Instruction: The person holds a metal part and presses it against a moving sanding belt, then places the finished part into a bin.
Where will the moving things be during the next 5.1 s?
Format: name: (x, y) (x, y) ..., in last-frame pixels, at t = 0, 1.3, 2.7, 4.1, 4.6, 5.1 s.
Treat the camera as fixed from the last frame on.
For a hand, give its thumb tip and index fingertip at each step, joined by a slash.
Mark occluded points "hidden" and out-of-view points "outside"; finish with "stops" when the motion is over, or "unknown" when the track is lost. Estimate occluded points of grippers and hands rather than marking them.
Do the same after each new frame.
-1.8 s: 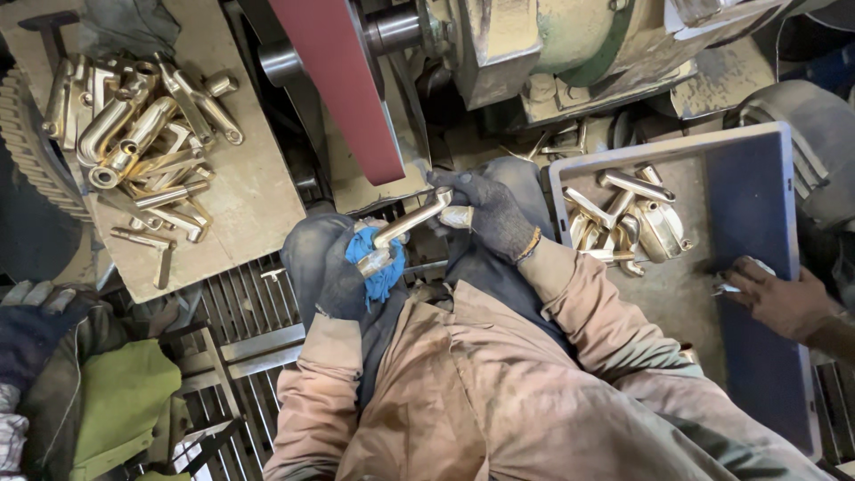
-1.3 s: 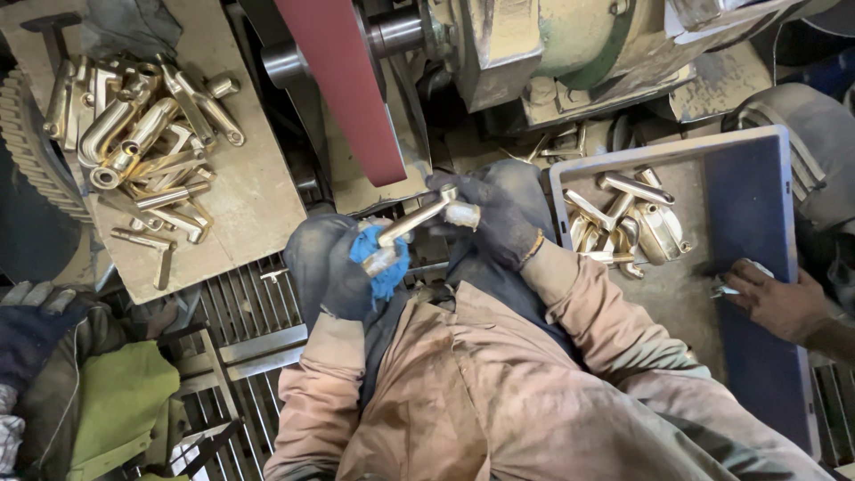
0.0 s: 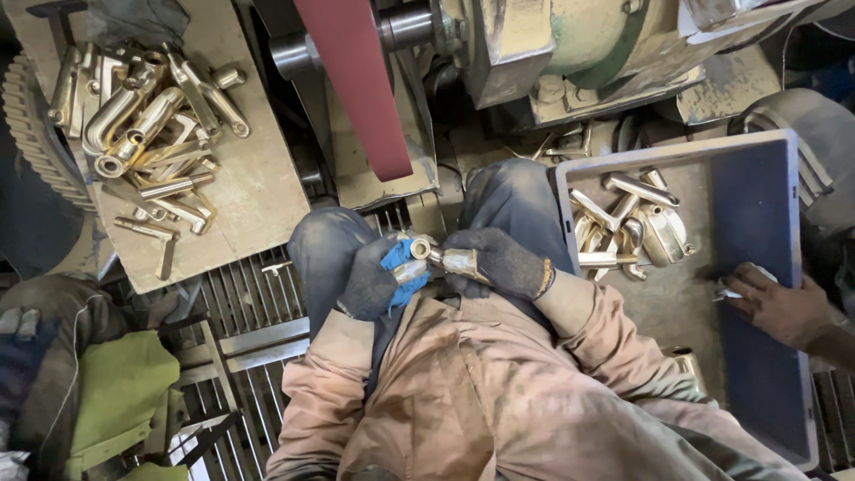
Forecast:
curved brass lever handle: (430, 251) (439, 240) (408, 184) stops
blue cloth: (403, 269) (390, 265) (375, 219) (369, 217) (382, 219) (373, 213)
left hand: (422, 266)/(424, 243) (396, 246)/(403, 233) (383, 191)/(385, 183) (378, 198)/(371, 191) (386, 193)/(388, 193) (373, 188)/(375, 183)
right hand: (450, 258)/(442, 269) (462, 260)/(457, 226) (432, 179)/(428, 170) (437, 182)/(422, 168) (432, 157)/(423, 167) (441, 163)/(431, 166)

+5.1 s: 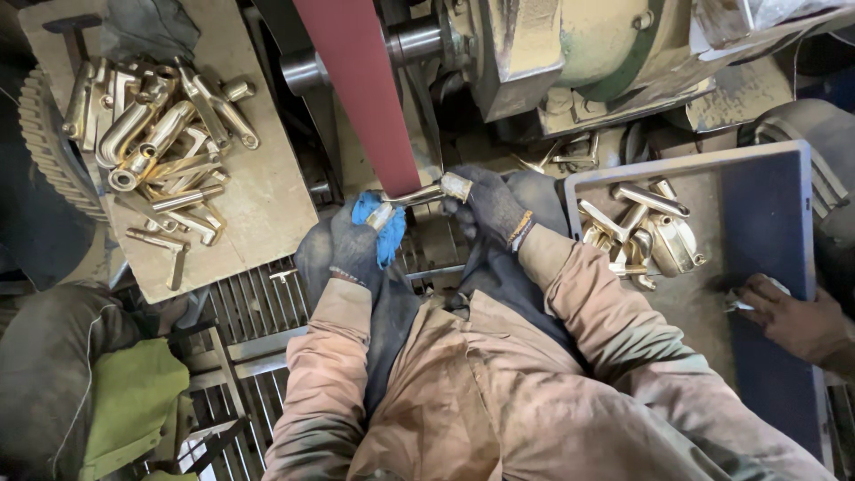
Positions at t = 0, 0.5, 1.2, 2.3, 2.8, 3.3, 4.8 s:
curved brass lever handle: (419, 196) (414, 195) (410, 198) (424, 197) (435, 231) (432, 231) (437, 219)
blue cloth: (382, 227) (378, 226) (375, 231) (387, 231) (385, 252) (384, 254) (393, 243)
left hand: (383, 203)/(385, 197) (384, 205)/(382, 198) (380, 208)/(381, 211) (391, 207)/(393, 205) (390, 226)/(393, 211) (386, 224)/(387, 213) (397, 222)/(401, 212)
right hand: (452, 179)/(441, 181) (440, 175)/(432, 186) (438, 174)/(430, 188) (455, 178)/(446, 192) (457, 250)/(447, 228) (455, 253)/(447, 222) (452, 234)/(448, 209)

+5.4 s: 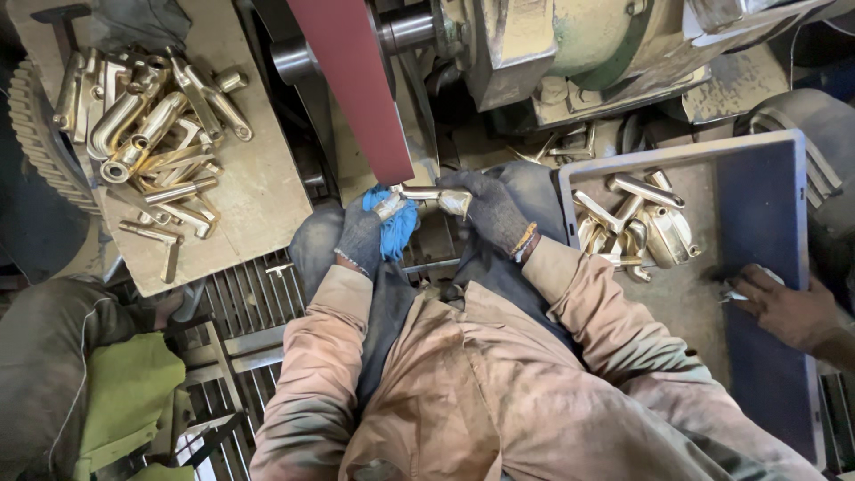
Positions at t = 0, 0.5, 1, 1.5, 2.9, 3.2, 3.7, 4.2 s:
curved brass lever handle: (427, 194) (428, 199) (430, 210) (429, 200) (628, 210) (659, 231) (630, 210) (630, 210)
blue cloth: (393, 222) (389, 227) (386, 238) (388, 227) (404, 236) (407, 237) (407, 238) (418, 260)
left hand: (398, 196)/(403, 194) (394, 204)/(396, 199) (381, 211)/(387, 200) (394, 209)/(397, 197) (417, 222)/(421, 208) (418, 223)/(424, 210) (414, 225)/(421, 211) (425, 242)/(439, 238)
right hand: (446, 199)/(440, 188) (444, 209)/(439, 192) (445, 231)/(437, 200) (443, 211)/(435, 192) (639, 228)/(644, 208) (670, 246)/(674, 230) (663, 236)/(671, 221) (466, 266)/(462, 237)

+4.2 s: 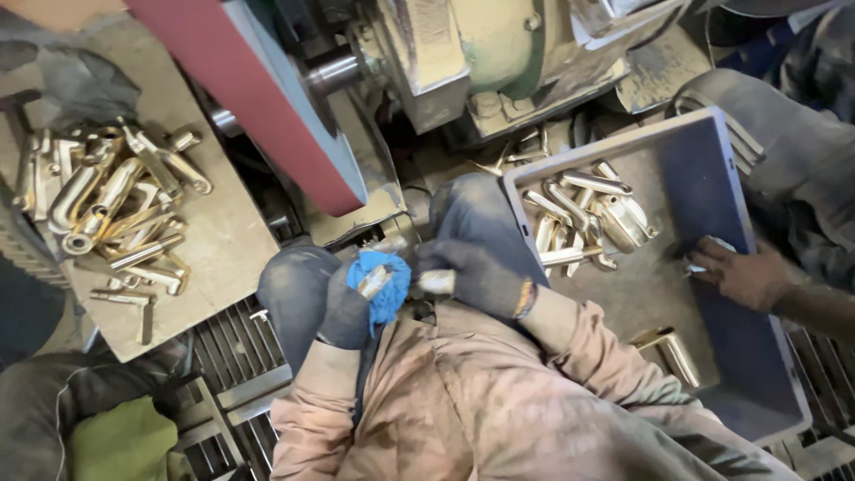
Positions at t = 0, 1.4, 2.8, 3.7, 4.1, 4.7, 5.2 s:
blue cloth: (379, 283) (387, 257) (389, 270) (387, 239) (390, 254) (384, 253) (381, 257)
left hand: (382, 265)/(397, 259) (371, 265)/(379, 239) (371, 266)/(377, 244) (363, 248)/(368, 223) (371, 251)/(379, 234) (360, 255)/(370, 238) (356, 255)/(364, 239)
right hand: (422, 282)/(415, 254) (408, 263)/(396, 235) (400, 271)/(384, 240) (395, 237)/(394, 218) (400, 254)/(390, 235) (404, 246)/(396, 233) (410, 241)/(401, 228)

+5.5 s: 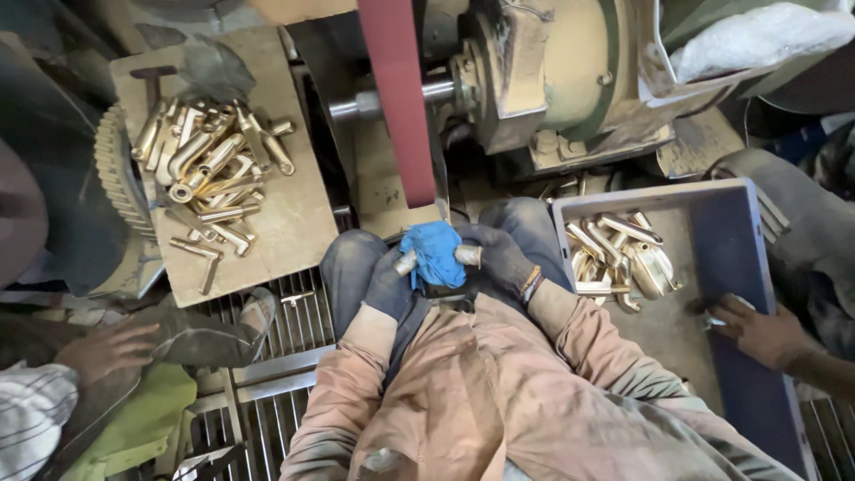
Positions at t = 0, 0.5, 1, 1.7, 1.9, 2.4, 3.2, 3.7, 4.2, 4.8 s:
blue cloth: (433, 254) (439, 252) (439, 258) (435, 264) (438, 265) (444, 274) (324, 304) (339, 303) (335, 297) (210, 289)
left hand: (414, 256)/(422, 246) (414, 254)/(421, 245) (416, 256)/(422, 246) (417, 258)/(426, 248) (420, 257)/(428, 246) (450, 273)/(439, 243) (346, 299)/(329, 298) (354, 304)/(338, 288) (351, 295)/(331, 282) (225, 281)/(198, 282)
right hand: (458, 252)/(449, 240) (466, 251)/(459, 238) (455, 259)/(448, 237) (453, 262)/(446, 242) (453, 265)/(444, 251) (449, 275)/(438, 252) (455, 263)/(442, 254) stops

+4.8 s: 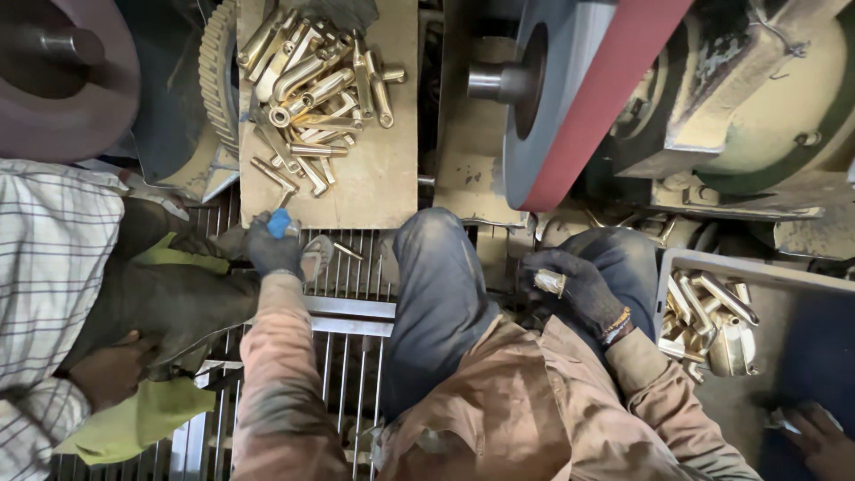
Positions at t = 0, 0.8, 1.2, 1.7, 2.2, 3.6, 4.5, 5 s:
blue cloth: (279, 223) (289, 240) (323, 288) (450, 326) (456, 304) (509, 257) (513, 254) (511, 249)
L-shaped brass handle: (283, 184) (302, 223) (356, 274) (499, 338) (497, 338) (520, 250) (523, 233) (521, 230)
left hand: (295, 220)/(271, 213) (293, 238)/(284, 235) (336, 288)/(332, 272) (465, 340)/(469, 314) (471, 289)/(471, 264) (523, 234)/(532, 233) (538, 223)/(548, 221) (520, 228)/(529, 223)
right hand: (539, 276)/(528, 264) (537, 280)/(528, 272) (530, 278)/(520, 266) (533, 298)/(505, 285) (523, 350)/(511, 330) (558, 247)/(550, 248) (559, 221)/(552, 227) (556, 219)/(547, 223)

